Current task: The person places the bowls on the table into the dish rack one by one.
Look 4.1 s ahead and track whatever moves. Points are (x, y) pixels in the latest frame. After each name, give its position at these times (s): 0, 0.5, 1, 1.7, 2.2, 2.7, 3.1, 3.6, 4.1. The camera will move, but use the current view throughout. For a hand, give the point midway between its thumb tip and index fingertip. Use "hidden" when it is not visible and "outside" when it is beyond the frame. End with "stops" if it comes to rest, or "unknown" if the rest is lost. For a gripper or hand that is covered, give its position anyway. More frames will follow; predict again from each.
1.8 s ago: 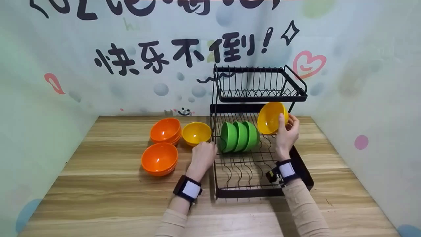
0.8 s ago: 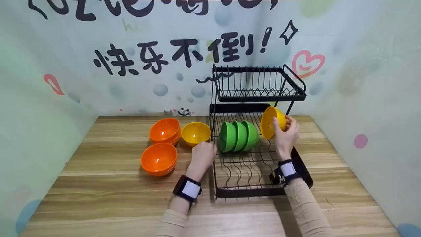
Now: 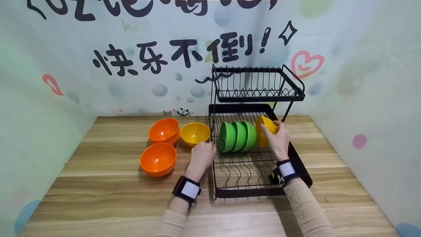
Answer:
yellow plastic bowl: (266, 130) (263, 133) (261, 134) (261, 134) (260, 135) (260, 135) (260, 135) (260, 135) (260, 143)
left hand: (212, 142) (212, 142) (212, 143) (211, 138) (201, 135) stops

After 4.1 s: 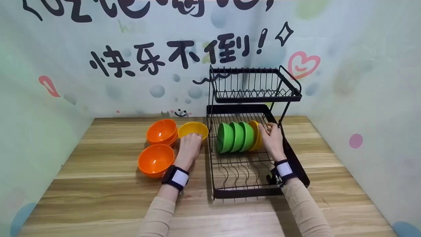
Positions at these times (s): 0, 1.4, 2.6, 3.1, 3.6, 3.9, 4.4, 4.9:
yellow plastic bowl: (193, 132) (208, 123) (241, 126) (244, 128) (251, 126) (256, 124) (263, 120) (273, 119)
left hand: (198, 135) (212, 131) (243, 138) (246, 139) (245, 137) (235, 133) (220, 132) (212, 138)
right hand: (263, 119) (265, 116) (258, 115) (255, 116) (262, 115) (268, 113) (276, 112) (285, 112)

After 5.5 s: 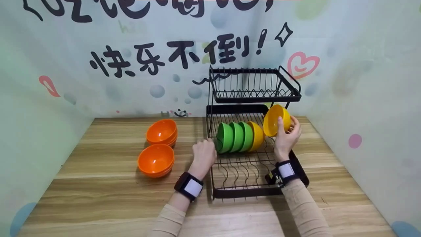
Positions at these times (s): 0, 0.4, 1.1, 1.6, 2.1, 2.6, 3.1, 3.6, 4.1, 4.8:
yellow plastic bowl: (277, 120) (276, 123) (272, 127) (269, 132) (267, 134) stops
left hand: (210, 142) (211, 143) (211, 143) (211, 142) (211, 143) (211, 141) (211, 142) (210, 142) (189, 138) (173, 143)
right hand: (284, 112) (278, 114) (272, 118) (269, 121) (267, 122) (267, 124) (267, 124) (266, 123) (268, 120) (268, 120)

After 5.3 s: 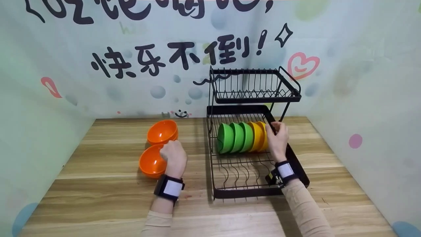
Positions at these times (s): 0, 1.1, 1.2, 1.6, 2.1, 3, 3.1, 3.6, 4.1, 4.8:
orange plastic bowl: (155, 159) (162, 140) (166, 136) (190, 126) (211, 123) (237, 133) (239, 134) (239, 136) (237, 139) (236, 146)
left hand: (174, 144) (178, 130) (182, 129) (200, 128) (216, 133) (238, 146) (238, 146) (237, 147) (233, 150) (214, 148)
right hand: (268, 120) (268, 120) (269, 120) (270, 117) (262, 116) (253, 119) (253, 118) (251, 121) (247, 125) (244, 131)

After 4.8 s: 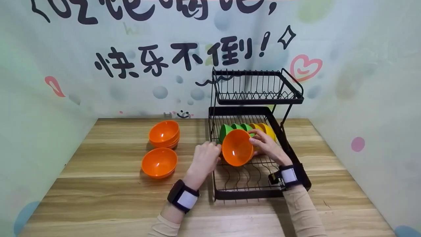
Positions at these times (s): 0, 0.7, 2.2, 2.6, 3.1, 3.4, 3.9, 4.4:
orange plastic bowl: (237, 147) (238, 161) (234, 169) stops
orange plastic bowl: (159, 163) (156, 163) (159, 162) (170, 154) (190, 142) (202, 136) (220, 133) (227, 135)
left hand: (216, 149) (174, 151) (180, 152) (187, 150) (199, 145) (206, 144) (223, 145) (228, 147)
right hand: (246, 132) (236, 146) (231, 151) (230, 149) (234, 143) (237, 133) (237, 126) (239, 124)

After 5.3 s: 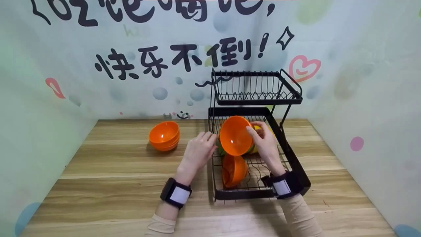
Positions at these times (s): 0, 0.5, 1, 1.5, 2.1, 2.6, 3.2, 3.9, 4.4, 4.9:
orange plastic bowl: (237, 136) (243, 136) (254, 138) (254, 150) (250, 164) (249, 167) stops
orange plastic bowl: (164, 133) (164, 133) (164, 132) (164, 132) (164, 133) (165, 134) (165, 135) (166, 133) (178, 126) (200, 125)
left hand: (215, 137) (181, 131) (170, 134) (167, 138) (168, 138) (169, 138) (169, 140) (171, 137) (180, 133) (201, 136)
right hand: (247, 120) (251, 120) (258, 120) (254, 130) (248, 143) (245, 147) (245, 149) (243, 147) (245, 139) (243, 131)

